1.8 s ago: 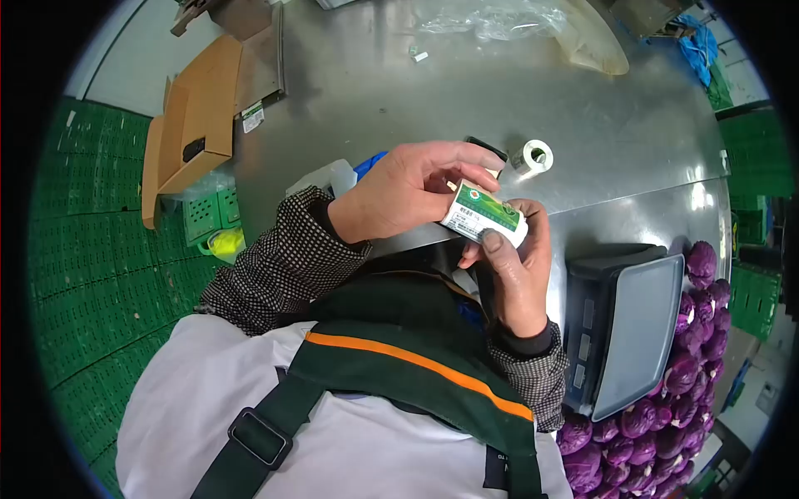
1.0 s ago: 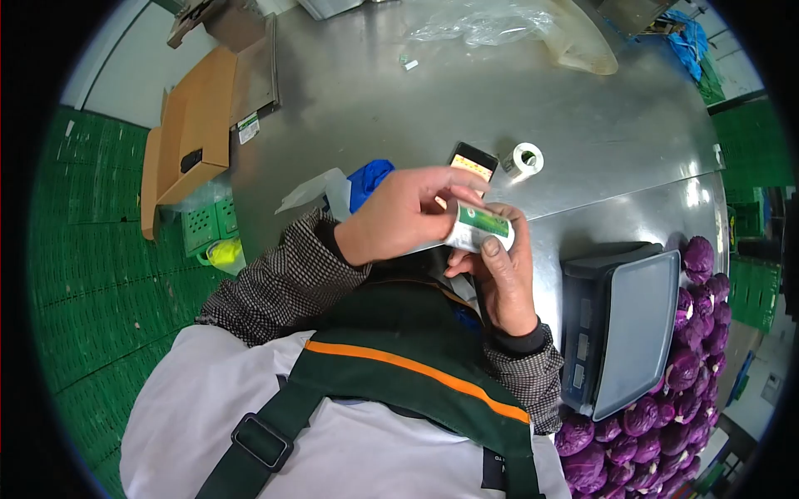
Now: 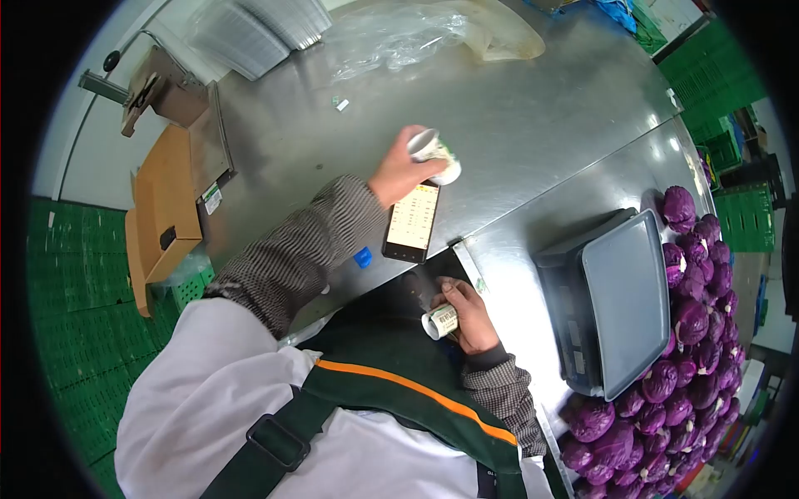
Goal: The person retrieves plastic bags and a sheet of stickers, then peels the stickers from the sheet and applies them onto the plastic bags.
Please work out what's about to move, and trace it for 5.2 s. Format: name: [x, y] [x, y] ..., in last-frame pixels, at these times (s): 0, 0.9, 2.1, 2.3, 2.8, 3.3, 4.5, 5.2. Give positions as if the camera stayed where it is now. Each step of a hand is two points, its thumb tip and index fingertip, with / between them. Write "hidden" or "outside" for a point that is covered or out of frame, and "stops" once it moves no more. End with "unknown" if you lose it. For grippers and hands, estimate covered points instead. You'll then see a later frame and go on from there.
thin roll of green-and-white labels: [441, 321] [475, 228] [460, 483] outside outside outside outside outside
thick white roll of green labels: [434, 156] [411, 171] [505, 462] outside outside outside outside outside
left hand: [443, 165]/[432, 135] [418, 169]/[409, 162] [520, 455]/[518, 455] outside outside outside outside outside
right hand: [447, 284]/[437, 285] [487, 200]/[478, 204] [458, 488]/[464, 473] outside outside outside outside outside

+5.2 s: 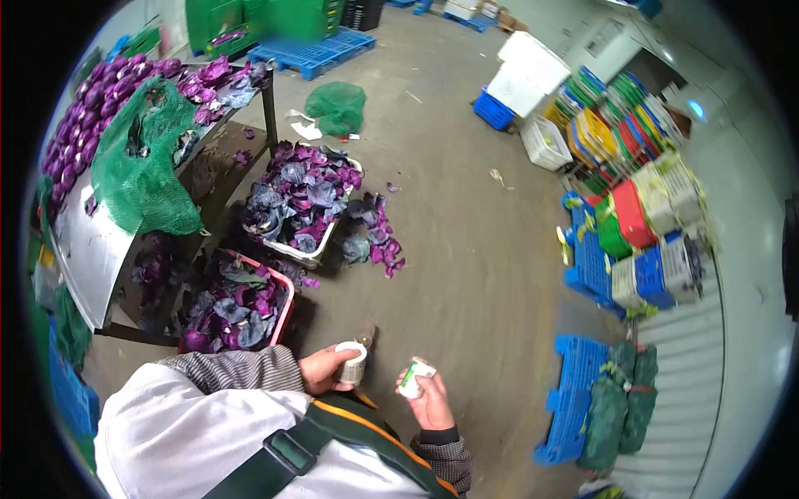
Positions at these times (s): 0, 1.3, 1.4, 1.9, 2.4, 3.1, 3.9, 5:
thin roll of green-and-white labels: [416, 378] [397, 52] [384, 43] [306, 24] [228, 13] [190, 19] [149, 20] [133, 32]
thick white roll of green labels: [350, 363] [371, 70] [352, 53] [280, 46] [223, 35] [176, 34] [132, 43] [111, 69]
left hand: [358, 350]/[363, 353] [369, 63]/[369, 67] [350, 46]/[350, 50] [275, 43]/[277, 46] [220, 33]/[222, 36] [173, 33]/[175, 34] [132, 42]/[130, 46] [110, 68]/[109, 73]
right hand: [419, 377]/[417, 361] [394, 63]/[391, 67] [381, 53]/[380, 56] [305, 33]/[305, 38] [227, 23]/[226, 28] [190, 25]/[192, 26] [150, 24]/[152, 23] [133, 45]/[130, 46]

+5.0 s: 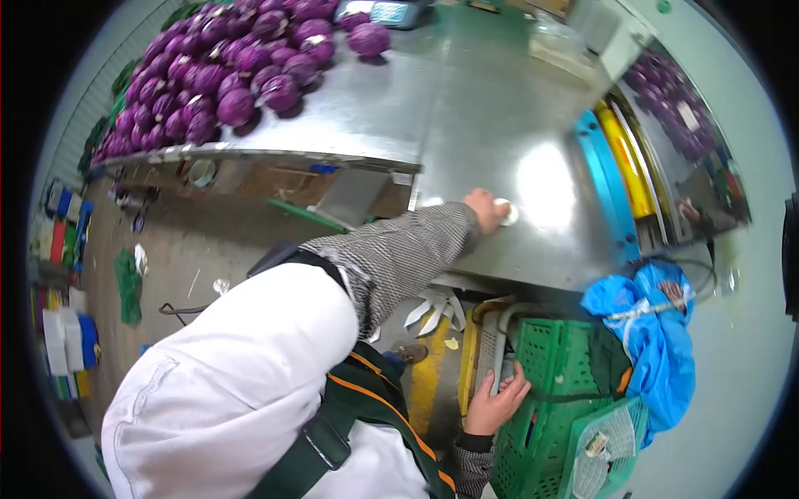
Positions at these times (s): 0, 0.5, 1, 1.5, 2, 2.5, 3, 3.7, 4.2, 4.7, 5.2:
stack of clear plastic bags: [351, 197] [351, 197] [351, 194] [337, 222] [269, 211] [339, 131] [370, 104] hidden hidden [379, 112] [379, 112]
sheet of small green stickers: [589, 467] [589, 467] [589, 467] [589, 467] [589, 467] [589, 467] [589, 467] [589, 467] [589, 467] [588, 445] [630, 489]
left hand: [507, 205]/[489, 199] [281, 255]/[285, 252] [322, 203]/[326, 213] [299, 224]/[314, 238] [239, 208]/[258, 206] [286, 160]/[302, 170] outside [376, 53]/[423, 11] outside [585, 403]/[589, 399] [574, 436]/[577, 428]
right hand: [491, 376]/[516, 366] [301, 298]/[309, 297] [369, 214]/[375, 217] [351, 236]/[353, 234] [295, 215]/[305, 218] [365, 101]/[371, 103] [385, 78]/[398, 68] [327, 190]/[340, 188] [536, 351]/[550, 357] [591, 492]/[585, 497] outside

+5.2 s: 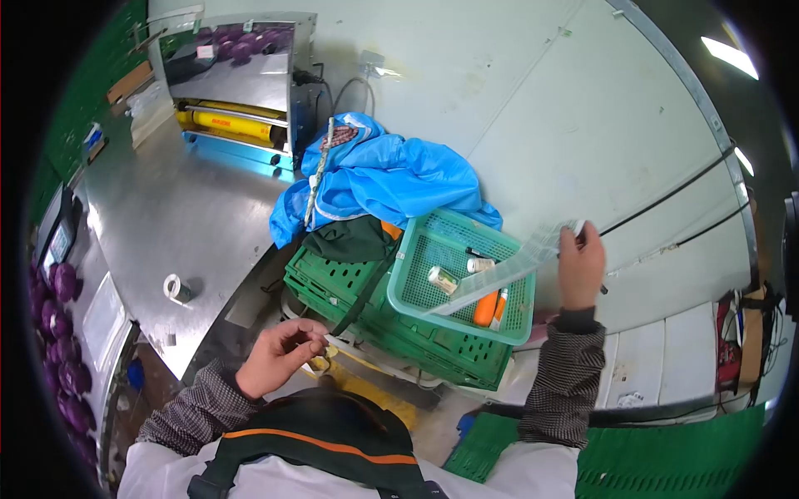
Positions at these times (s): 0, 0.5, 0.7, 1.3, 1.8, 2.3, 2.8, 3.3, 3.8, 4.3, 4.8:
sheet of small green stickers: [509, 268] [197, 428] [101, 452] hidden hidden hidden hidden hidden hidden hidden hidden
left hand: [318, 345]/[323, 334] [229, 289]/[219, 236] [173, 333]/[185, 314] [90, 392]/[99, 385] [82, 401]/[87, 394] [62, 337]/[58, 323] [65, 383]/[68, 382] unknown
right hand: [566, 230]/[569, 237] [390, 346]/[398, 324] [308, 299]/[306, 273] [150, 334]/[153, 321] [114, 342]/[116, 331] [58, 318]/[59, 310] [76, 320]/[79, 321] [62, 354]/[64, 352] [64, 363]/[66, 360] [72, 360]/[74, 356] [67, 337]/[64, 333]

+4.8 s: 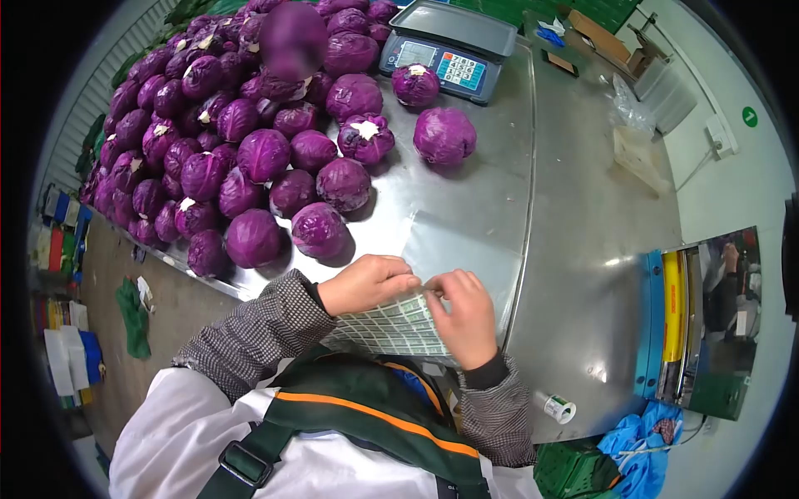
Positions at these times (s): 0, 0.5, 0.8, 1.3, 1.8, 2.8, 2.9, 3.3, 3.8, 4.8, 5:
sheet of small green stickers: [393, 324] [339, 258] [318, 231] [318, 231] [318, 231] [318, 231] [318, 231] [318, 231] [318, 231] [350, 268] [344, 268]
small green sticker: hidden [497, 276] [484, 265] [491, 265] [494, 267] [507, 211] [507, 211] [507, 211] [507, 211] hidden hidden
small green sticker: hidden [496, 292] [506, 296] [524, 303] [528, 315] [488, 270] [488, 270] [490, 277] [511, 201] [506, 207] [506, 207]
small green sticker: hidden hidden hidden hidden hidden hidden hidden hidden hidden [402, 254] [439, 264]
small green sticker: hidden hidden hidden hidden hidden hidden hidden hidden hidden [409, 246] [439, 264]
clear plastic bag: hidden [454, 269] [454, 269] [456, 274] [459, 269] [480, 197] [480, 197] [480, 197] hidden hidden hidden
clear plastic bag: hidden hidden hidden hidden hidden [455, 275] [455, 275] [454, 279] [467, 193] [479, 196] [479, 196]
left hand: [415, 287]/[408, 285] [375, 216]/[373, 212] [430, 283]/[443, 272] [434, 284]/[441, 275] [447, 275]/[451, 271] [444, 261]/[444, 257] [434, 282]/[436, 277] [429, 286]/[431, 280] [414, 173]/[414, 164] [391, 243]/[389, 231] [387, 242]/[384, 234]
right hand: [431, 295]/[436, 289] [504, 281]/[503, 282] [491, 271]/[506, 274] [534, 297]/[540, 290] [537, 308]/[545, 300] [496, 290]/[502, 283] [502, 296]/[504, 292] [495, 315]/[495, 312] [392, 293]/[401, 292] [409, 260]/[417, 247] [405, 260]/[409, 253]

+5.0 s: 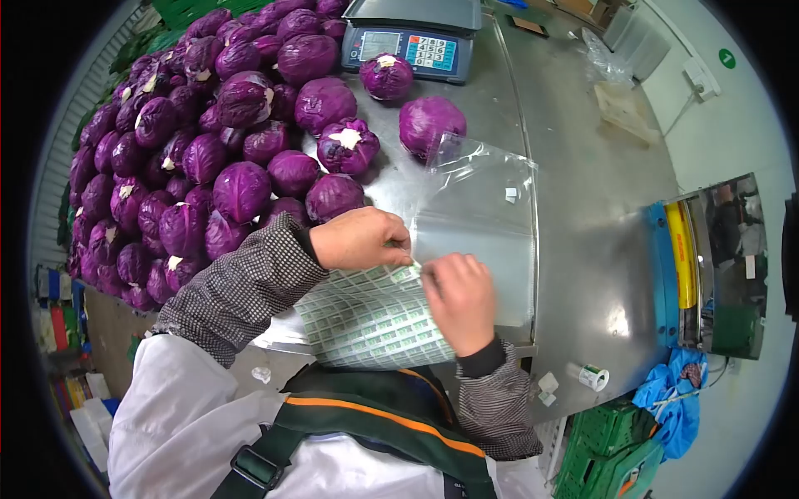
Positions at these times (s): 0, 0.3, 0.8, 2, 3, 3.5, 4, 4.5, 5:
sheet of small green stickers: [372, 314] [387, 303] [401, 294] [401, 294] [385, 289] [373, 306] [401, 352] [401, 381] [424, 384]
small green sticker: [457, 269] [500, 268] [515, 260] [514, 194] hidden hidden hidden hidden hidden
small green sticker: [461, 273] [498, 285] [565, 296] [511, 192] stops
clear plastic bag: hidden [475, 272] [484, 259] [480, 185] hidden hidden hidden hidden hidden
clear plastic bag: hidden hidden hidden [472, 275] [475, 186] stops
left hand: [403, 264]/[397, 254] [410, 239]/[427, 225] [469, 265]/[467, 266] [460, 294]/[462, 283] [437, 92]/[425, 70] [400, 238]/[418, 185] [419, 269]/[430, 255] [439, 312]/[477, 278] [452, 315]/[444, 301]
right hand: [428, 279]/[431, 272] [509, 271]/[509, 271] [578, 280]/[580, 276] [547, 286]/[555, 279] [368, 342]/[369, 331] [414, 309]/[415, 298] [523, 345]/[554, 314] [483, 342]/[489, 334] [492, 347]/[502, 326]

